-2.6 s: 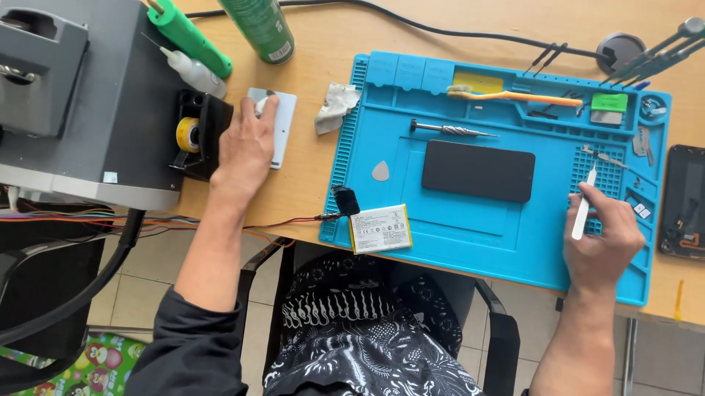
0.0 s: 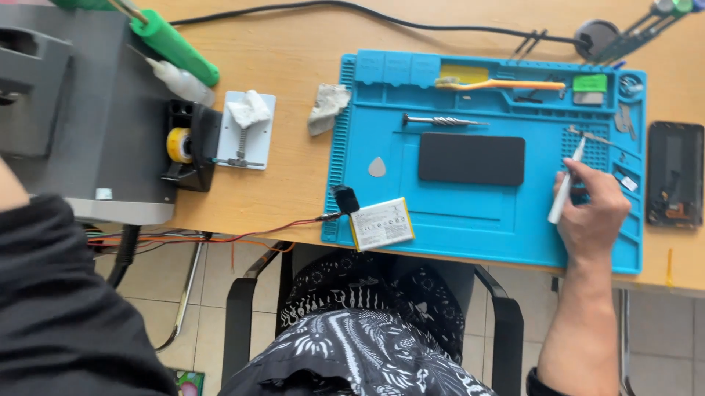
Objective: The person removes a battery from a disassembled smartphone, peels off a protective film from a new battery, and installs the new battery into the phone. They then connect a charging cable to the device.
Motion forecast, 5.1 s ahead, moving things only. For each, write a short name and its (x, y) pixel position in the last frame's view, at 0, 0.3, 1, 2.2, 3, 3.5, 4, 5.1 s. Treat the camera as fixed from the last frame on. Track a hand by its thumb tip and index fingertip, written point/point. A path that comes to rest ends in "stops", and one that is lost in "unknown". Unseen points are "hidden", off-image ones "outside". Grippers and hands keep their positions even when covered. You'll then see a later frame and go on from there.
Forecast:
metal tweezers: (566, 181) (549, 181) (550, 180) (550, 180) (550, 180) (550, 180) (550, 180) (637, 143)
red and black power cable: (327, 218) (327, 218) (327, 218) (334, 212) (346, 194) (348, 194) (341, 194) (340, 197)
right hand: (564, 174)/(567, 161) (561, 180)/(552, 166) (496, 342)/(485, 335) (396, 208)/(386, 192) (378, 271)/(379, 231) unknown

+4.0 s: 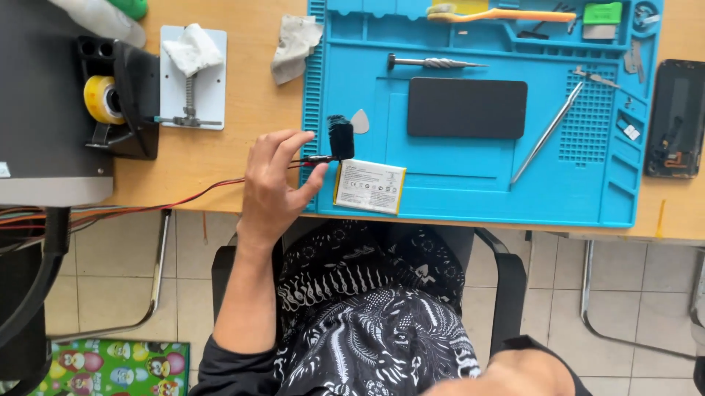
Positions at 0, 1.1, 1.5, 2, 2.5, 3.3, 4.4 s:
metal tweezers: (548, 132) (656, 89) outside outside outside outside hidden
right hand: outside/(420, 395) (663, 73)/(656, 83) outside outside outside outside (474, 137)/(465, 134)

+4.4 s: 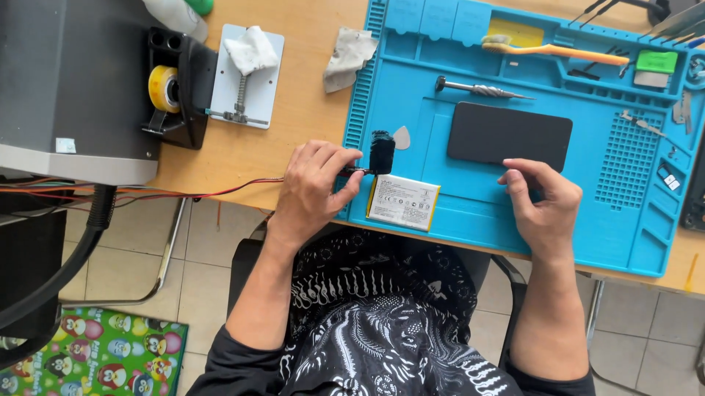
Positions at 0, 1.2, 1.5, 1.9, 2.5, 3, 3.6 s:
red and black power cable: (350, 171) (350, 172) (349, 173) (350, 174) (350, 177) (352, 173) (292, 174)
black tape piece: (381, 153) (380, 155) (380, 157) (381, 158) (382, 158) (382, 158) (403, 146)
left hand: (360, 171)/(361, 155) (354, 173)/(356, 166) (356, 174)/(355, 168) (354, 171)/(354, 168) (357, 184)/(357, 174) (360, 180)/(357, 170) (297, 178)/(303, 172)
right hand: (512, 167)/(503, 162) (380, 173)/(377, 141) (380, 172)/(377, 144) (380, 172)/(377, 145) (380, 171)/(379, 148) (382, 171)/(380, 151) (400, 156)/(401, 141)

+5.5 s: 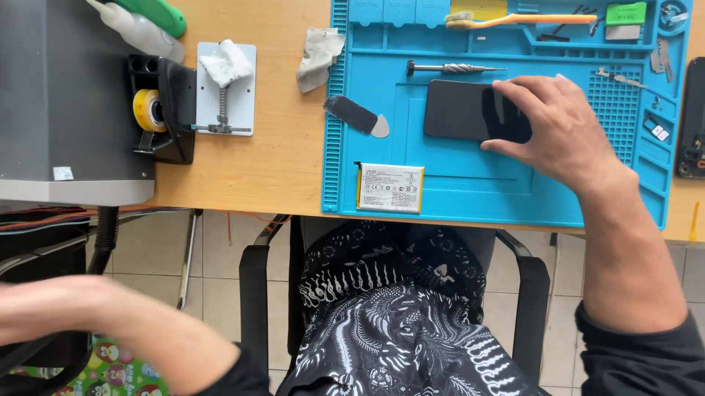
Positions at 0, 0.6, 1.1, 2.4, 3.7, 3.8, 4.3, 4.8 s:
white phone battery with yellow edges: (390, 187) (394, 188) (336, 185) (465, 147) (458, 164) (458, 165) (481, 227) (531, 240)
opened smartphone body: (478, 111) (579, 132) (463, 170) (471, 167) (475, 159) (475, 159) (475, 159) (462, 158)
left hand: (4, 276)/(13, 268) (385, 201)/(383, 169) (329, 184)/(317, 165) (458, 137)/(463, 124) (443, 156)/(458, 139) (444, 158)/(459, 140) (472, 234)/(475, 197) (457, 160)/(476, 124)
right hand: (488, 148)/(497, 86) (575, 165)/(546, 123) (481, 182)/(456, 155) (518, 192)/(516, 181) (517, 194)/(510, 185) (517, 195)/(511, 184) (505, 245)/(506, 223) (524, 247)/(526, 242)

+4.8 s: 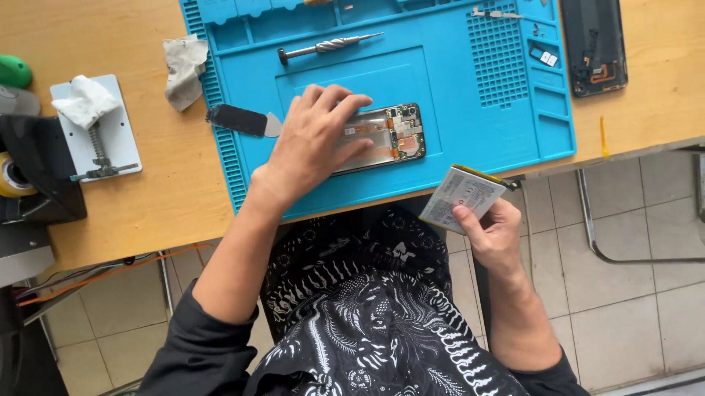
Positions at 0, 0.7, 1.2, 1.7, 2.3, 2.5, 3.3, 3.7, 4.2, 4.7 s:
white phone battery with yellow edges: (463, 200) (484, 149) (472, 147) (472, 147) (472, 147) (472, 147) (470, 139) (485, 110) (390, 155) (380, 152)
opened smartphone body: (369, 139) (372, 142) (280, 135) (271, 135) stops
thin yellow tape strip: (604, 136) (604, 136) (604, 136) (608, 143) (626, 161) (576, 183) (572, 173) (559, 185) (473, 218) (426, 215)
left hand: (365, 142)/(368, 102) (366, 177)/(379, 115) (278, 167)/(251, 135) (318, 177)/(311, 156) (430, 187)/(430, 154) (475, 185)/(477, 135) (469, 179)/(490, 149) (467, 131)/(502, 111) (402, 169)/(403, 155) (419, 208)/(415, 218)
right hand: (456, 210)/(458, 204) (482, 152)/(495, 133) (633, 171)/(640, 163) (607, 166)/(594, 173) (624, 172)/(611, 176) (585, 183)/(573, 184) (585, 182)/(570, 183) (580, 206)/(562, 208) (495, 232)/(488, 238) (439, 239)/(440, 244)

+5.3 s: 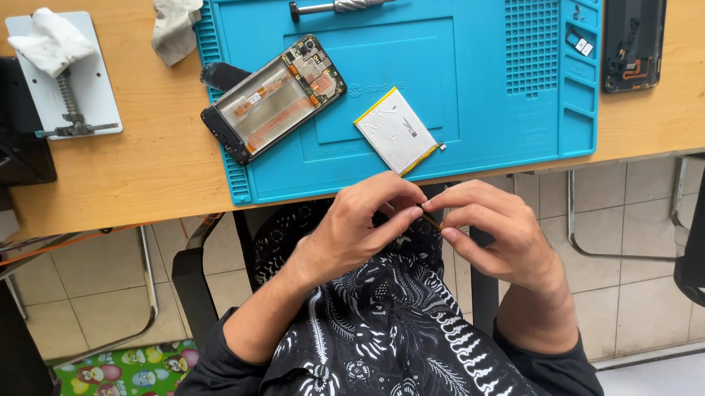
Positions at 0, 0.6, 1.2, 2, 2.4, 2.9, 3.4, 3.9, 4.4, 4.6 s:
thin yellow tape strip: (432, 220) (408, 209) (398, 203) (414, 203) (419, 206) (434, 201) (441, 188) (451, 206) (427, 191) (341, 168)
left hand: (424, 211)/(428, 200) (400, 197)/(400, 175) (394, 196)/(397, 167) (411, 209)/(430, 174) (420, 212)/(434, 177) (423, 207)/(427, 195) (417, 194)/(424, 195) (444, 211)/(432, 218) (416, 196)/(415, 197) (333, 177)/(335, 180)
right hand: (444, 228)/(445, 233) (411, 216)/(408, 215) (406, 218)/(405, 204) (429, 199)/(428, 196) (426, 198)/(425, 195) (451, 196)/(445, 194) (455, 182)/(447, 184) (464, 196)/(457, 194) (445, 188)/(437, 176) (380, 165)/(390, 117)

